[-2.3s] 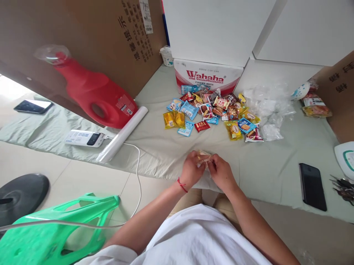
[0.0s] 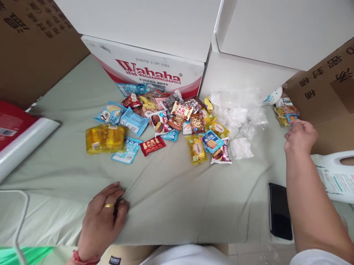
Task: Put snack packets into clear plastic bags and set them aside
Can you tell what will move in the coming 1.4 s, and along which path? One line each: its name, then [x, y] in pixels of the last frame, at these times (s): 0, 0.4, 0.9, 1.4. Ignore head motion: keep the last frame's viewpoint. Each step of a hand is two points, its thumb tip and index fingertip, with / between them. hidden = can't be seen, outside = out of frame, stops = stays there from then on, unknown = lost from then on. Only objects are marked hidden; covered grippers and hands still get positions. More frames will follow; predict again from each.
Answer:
empty clear plastic bag: [241, 149] [242, 146] [210, 195] [185, 208]
left hand: [123, 201]/[125, 193] [121, 202]/[124, 194] [151, 243]/[157, 227] [165, 230]/[165, 225]

